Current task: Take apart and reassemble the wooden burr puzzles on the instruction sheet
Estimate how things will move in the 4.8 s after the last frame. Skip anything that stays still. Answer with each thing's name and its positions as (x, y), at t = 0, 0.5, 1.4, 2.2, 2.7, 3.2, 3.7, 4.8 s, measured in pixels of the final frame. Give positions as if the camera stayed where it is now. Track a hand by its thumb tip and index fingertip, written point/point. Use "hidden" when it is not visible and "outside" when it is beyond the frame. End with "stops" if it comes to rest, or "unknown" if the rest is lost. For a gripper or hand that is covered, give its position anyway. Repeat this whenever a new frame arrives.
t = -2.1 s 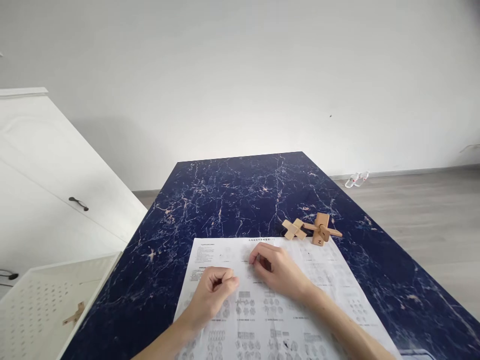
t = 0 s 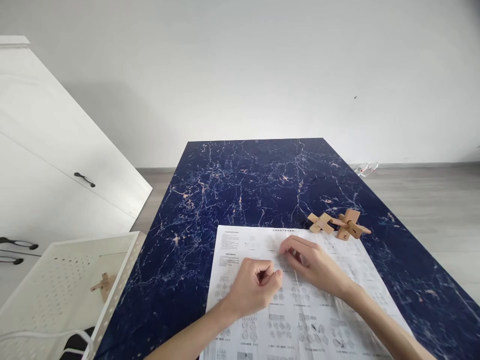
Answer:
flat-plank wooden burr puzzle: (349, 225) (349, 225) (349, 223) (361, 227) (279, 283) (248, 309) (245, 318) (246, 325)
left hand: (282, 273)/(258, 284) (267, 270)/(242, 292) (226, 286)/(207, 315) (224, 295)/(206, 327) (232, 306)/(216, 338) (231, 304)/(233, 301) (241, 347)/(234, 287) (248, 348)/(242, 299)
right hand: (289, 254)/(282, 258) (351, 260)/(345, 259) (355, 235)/(365, 236) (376, 241)/(376, 249) (299, 295)/(302, 324) (268, 316)/(272, 345) (266, 325)/(270, 353) (260, 335)/outside

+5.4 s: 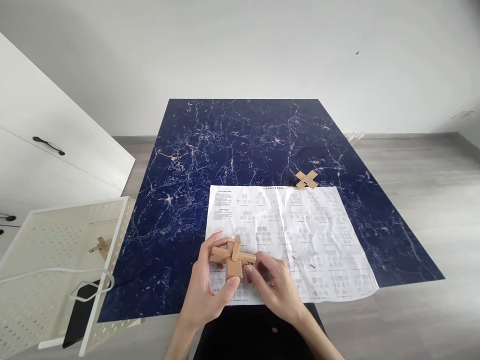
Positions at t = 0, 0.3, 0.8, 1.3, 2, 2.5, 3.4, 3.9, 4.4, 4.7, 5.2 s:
flat-plank wooden burr puzzle: (234, 259) (236, 260) (241, 262) (242, 263) (240, 263) (240, 264) (251, 250) (252, 246) (249, 244) (249, 243) (251, 252)
left hand: (235, 273)/(222, 234) (239, 275)/(225, 234) (245, 284)/(231, 238) (245, 285)/(232, 239) (245, 285)/(231, 238) (245, 287)/(232, 238) (250, 282)/(230, 236) (253, 267)/(247, 271) (243, 258)/(241, 271) (240, 255)/(240, 268) (241, 267)/(229, 237)
right hand: (245, 265)/(254, 283) (249, 263)/(250, 274) (253, 263)/(251, 267) (254, 263)/(252, 269) (252, 267)/(248, 275) (253, 268)/(247, 275) (267, 252)/(258, 263) (267, 251)/(259, 258) (261, 256)/(270, 283) (260, 257)/(268, 282) (264, 262)/(273, 291)

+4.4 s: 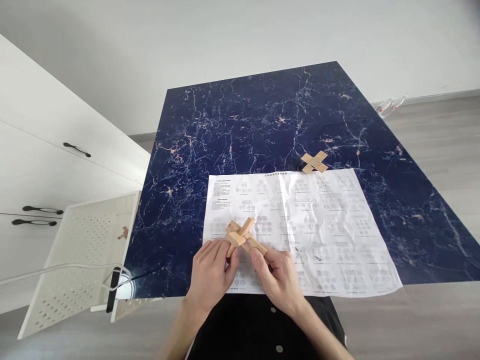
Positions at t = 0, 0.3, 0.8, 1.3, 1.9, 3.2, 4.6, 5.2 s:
flat-plank wooden burr puzzle: (242, 236) (242, 235) (242, 244) (234, 254) (231, 254) (232, 255) (239, 255) (246, 246)
notched wooden plank: hidden hidden hidden hidden hidden (205, 207) (212, 210) (207, 219)
left hand: (236, 249)/(235, 262) (234, 246)/(234, 258) (229, 260)/(220, 229) (229, 271)/(230, 225) (225, 258)/(232, 225) (221, 214)/(200, 195) (218, 214)/(203, 199) (232, 239)/(236, 212)
right hand: (252, 249)/(263, 275) (251, 250)/(260, 275) (253, 256)/(265, 283) (248, 269)/(261, 294) (242, 272)/(262, 290) (241, 268)/(261, 288) (249, 268)/(261, 291) (259, 261)/(261, 284)

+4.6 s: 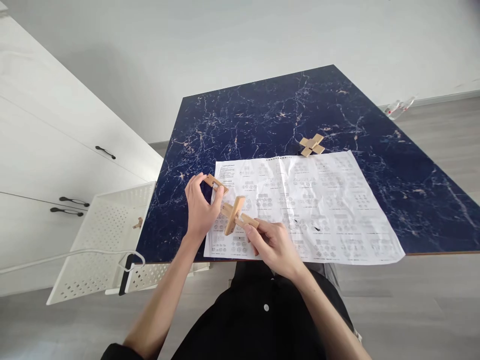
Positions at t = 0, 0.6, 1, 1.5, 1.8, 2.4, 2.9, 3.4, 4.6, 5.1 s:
flat-plank wooden burr puzzle: (236, 216) (243, 207) (249, 202) (249, 202) (248, 194) (245, 200) (246, 204) (248, 210) (230, 172) (219, 173)
wooden plank with oval slot: hidden hidden (245, 200) (242, 198) (233, 191) (227, 197) (227, 202) (225, 209) (202, 190) (206, 190)
left hand: (221, 189)/(208, 176) (229, 195)/(234, 177) (242, 246)/(266, 178) (249, 233)/(258, 186) (244, 225)/(249, 175) (244, 229)/(241, 177) (246, 231)/(240, 179) (241, 238)/(237, 184) (219, 197)/(197, 178) (224, 196)/(202, 177)
right hand: (245, 226)/(256, 248) (253, 218)/(256, 242) (260, 210)/(258, 236) (260, 205)/(261, 232) (258, 195)/(266, 224) (259, 198)/(274, 228) (261, 204)/(278, 235) (262, 209)/(281, 242) (235, 174)/(238, 189) (221, 180)/(234, 193)

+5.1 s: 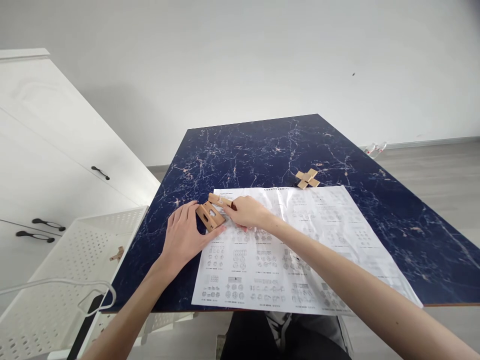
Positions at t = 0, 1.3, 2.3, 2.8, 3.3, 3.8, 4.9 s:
small pale wooden burr puzzle: (307, 179) hidden (266, 183) (258, 198) (252, 201) (252, 201) (250, 197)
left hand: (224, 226)/(202, 205) (240, 216)/(232, 195) (256, 211)/(253, 194) (258, 210)/(248, 188) (263, 215)/(256, 191) (262, 214)/(256, 194) (252, 198)/(256, 193)
right hand: (221, 208)/(234, 223) (292, 176)/(295, 184) (274, 175)/(273, 180) (263, 191)/(264, 196) (259, 198)/(257, 200) (257, 199)/(258, 201) (255, 203)/(259, 209)

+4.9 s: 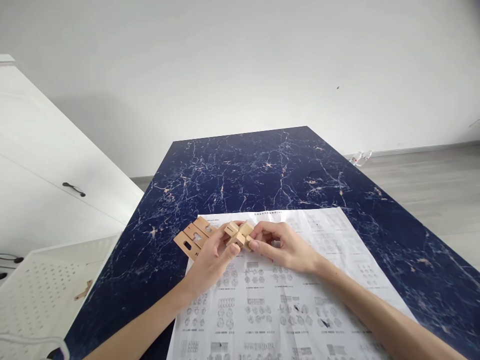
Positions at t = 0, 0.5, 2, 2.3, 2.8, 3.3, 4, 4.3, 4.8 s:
small pale wooden burr puzzle: (239, 236) (242, 244) (242, 249) (243, 251) (243, 252) (243, 252) (263, 218) (261, 218) (251, 233)
pale notched wooden block: hidden hidden hidden hidden hidden hidden (232, 234) (222, 223) (222, 224)
left hand: (242, 243)/(248, 226) (258, 263)/(245, 229) (260, 269)/(252, 235) (263, 275)/(252, 234) (257, 268)/(250, 233) (259, 271)/(250, 233) (245, 245)/(228, 217) (234, 232)/(221, 215) (252, 261)/(239, 220)
right hand: (246, 244)/(251, 248) (251, 237)/(252, 241) (250, 244)/(265, 256) (250, 242)/(268, 259) (250, 241)/(269, 258) (251, 242)/(271, 258) (270, 208)/(285, 233) (269, 207)/(285, 233) (259, 222)/(276, 254)

